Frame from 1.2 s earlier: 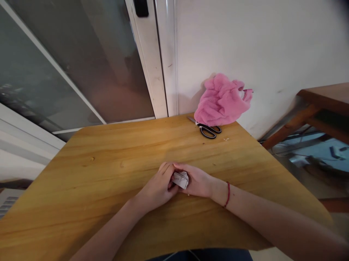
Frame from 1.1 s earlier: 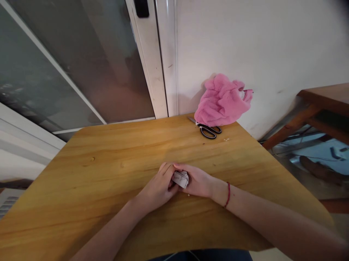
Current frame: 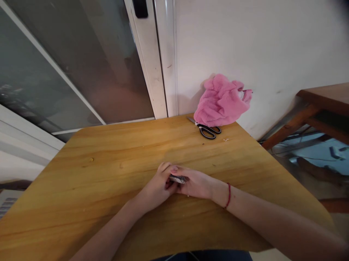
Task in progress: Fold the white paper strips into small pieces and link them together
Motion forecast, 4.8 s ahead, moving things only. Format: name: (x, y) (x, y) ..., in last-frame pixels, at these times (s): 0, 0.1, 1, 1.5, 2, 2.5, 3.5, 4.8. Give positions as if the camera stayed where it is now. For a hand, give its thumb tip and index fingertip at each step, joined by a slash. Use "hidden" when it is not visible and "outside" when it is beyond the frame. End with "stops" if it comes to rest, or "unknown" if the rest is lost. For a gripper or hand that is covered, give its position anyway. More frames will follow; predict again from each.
stack of small white paper pieces: (178, 179) (176, 178) (175, 169) (175, 165) (172, 164) stops
left hand: (175, 182)/(183, 176) (176, 180)/(181, 178) (179, 176)/(178, 175) (172, 165)/(178, 171) (174, 167)/(176, 161) (172, 166)/(174, 160) (174, 169)/(165, 165) (170, 164)/(171, 160)
right hand: (172, 171)/(169, 174) (172, 171)/(169, 174) (171, 172)/(177, 173) (176, 165)/(178, 162) (174, 166)/(171, 159) (175, 165)/(174, 162) (176, 163)/(172, 167) (174, 164)/(175, 162)

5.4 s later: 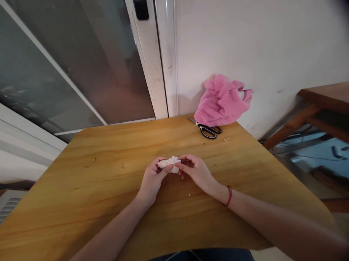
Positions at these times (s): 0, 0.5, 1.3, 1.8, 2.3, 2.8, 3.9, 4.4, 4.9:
stack of small white paper pieces: (170, 164) (169, 166) (171, 166) (172, 168) (178, 174) (174, 170) (175, 164) (171, 165) (171, 162)
left hand: (172, 165)/(169, 161) (174, 166)/(168, 162) (173, 166)/(172, 161) (175, 170)/(172, 164) (178, 177)/(182, 166) (176, 170)/(172, 154) (174, 165)/(178, 172) (172, 163)/(174, 163) (171, 165)/(172, 159)
right hand: (175, 164)/(177, 162) (175, 165)/(178, 164) (177, 163)/(179, 164) (177, 163)/(178, 163) (177, 165)/(175, 170) (176, 168)/(172, 170) (174, 166)/(172, 167) (174, 167)/(180, 168) (178, 163)/(178, 169)

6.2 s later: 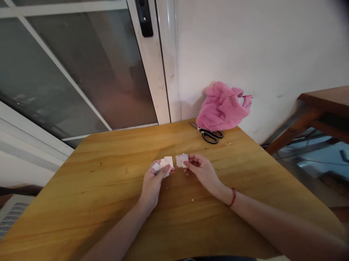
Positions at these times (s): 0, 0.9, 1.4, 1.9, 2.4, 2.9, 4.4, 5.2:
stack of small white paper pieces: (170, 164) (175, 171) (172, 169) (172, 172) (173, 172) stops
left hand: (169, 165)/(165, 161) (175, 170)/(177, 167) (174, 168)/(169, 159) (177, 169)/(173, 161) (178, 171)/(175, 163) (174, 167)/(177, 168) (173, 166)/(176, 162) (174, 169)/(170, 163)
right hand: (183, 162)/(184, 160) (179, 173)/(178, 167) (180, 166)/(175, 170) (178, 169)/(176, 177) (179, 167)/(175, 176) (180, 167)/(175, 172) (178, 170)/(180, 172) (178, 169)/(183, 168)

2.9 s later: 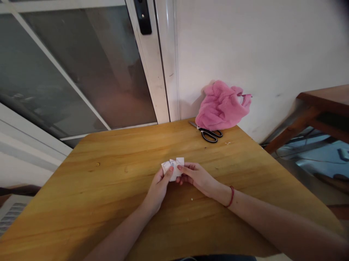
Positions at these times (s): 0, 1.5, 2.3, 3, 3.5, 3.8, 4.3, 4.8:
stack of small white paper pieces: (173, 169) (174, 168) (172, 168) (173, 168) (171, 166) (172, 169) (175, 168) (179, 162)
left hand: (173, 167)/(177, 167) (172, 165)/(175, 161) (173, 168)/(169, 163) (174, 167)/(174, 165) (170, 165)/(169, 164) (174, 168)/(168, 165) (174, 166)/(171, 166) (169, 165)/(166, 160)
right hand: (179, 166)/(174, 171) (177, 169)/(179, 172) (177, 169)/(182, 168) (178, 167)/(181, 171) (181, 163)/(184, 165) (177, 169)/(178, 173) (178, 166)/(178, 171) (185, 158)/(186, 163)

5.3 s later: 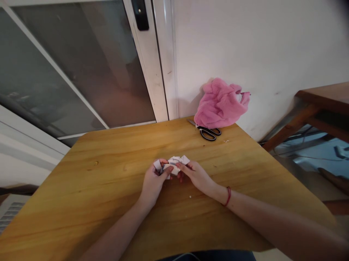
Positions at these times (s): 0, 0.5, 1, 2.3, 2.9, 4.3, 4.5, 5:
stack of small white paper pieces: (174, 165) (180, 161) (176, 168) (179, 162) (175, 167) (182, 159) (189, 151) (189, 151)
left hand: (172, 166)/(168, 164) (167, 162)/(166, 158) (174, 168)/(170, 167) (162, 161)/(161, 157) (172, 166)/(166, 159) (175, 168)/(173, 168) (180, 180)/(175, 170) (178, 178)/(176, 177)
right hand: (177, 163)/(174, 168) (181, 159)/(184, 167) (176, 168)/(177, 171) (180, 161)/(181, 168) (176, 167)/(177, 172) (180, 159)/(180, 169) (187, 150)/(187, 157) (187, 150)/(188, 159)

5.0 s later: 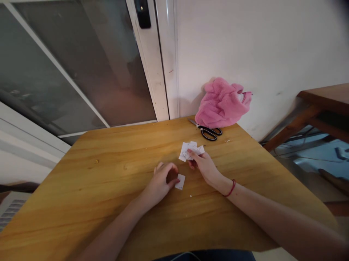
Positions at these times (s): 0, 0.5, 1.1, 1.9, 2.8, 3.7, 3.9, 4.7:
stack of small white paper pieces: (190, 151) (184, 157) (178, 167) (177, 173) (174, 174) (179, 165) (181, 162) (178, 168)
single small white paper piece: (180, 182) (178, 168) hidden hidden hidden hidden hidden hidden
left hand: (179, 177)/(177, 176) (171, 167)/(172, 167) (172, 164)/(168, 159) (183, 178)/(180, 163) (178, 174)/(173, 157) (164, 161)/(163, 155) (168, 164)/(170, 164) (169, 165)/(170, 160)
right hand: (188, 149)/(189, 158) (181, 158)/(184, 165) (175, 169)/(176, 171) (178, 178)/(170, 169) (175, 180)/(168, 172) (176, 168)/(181, 170) (178, 164)/(183, 167) (174, 170)/(177, 173)

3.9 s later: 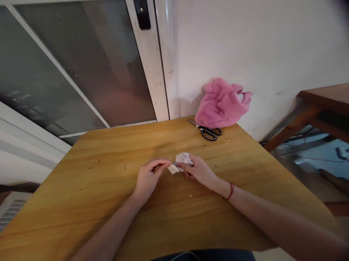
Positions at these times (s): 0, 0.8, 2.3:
left hand: (168, 164)/(170, 165) (169, 165)/(170, 160) (174, 169)/(172, 168)
right hand: (178, 164)/(183, 167) (174, 170)/(177, 173) (178, 171)/(177, 170)

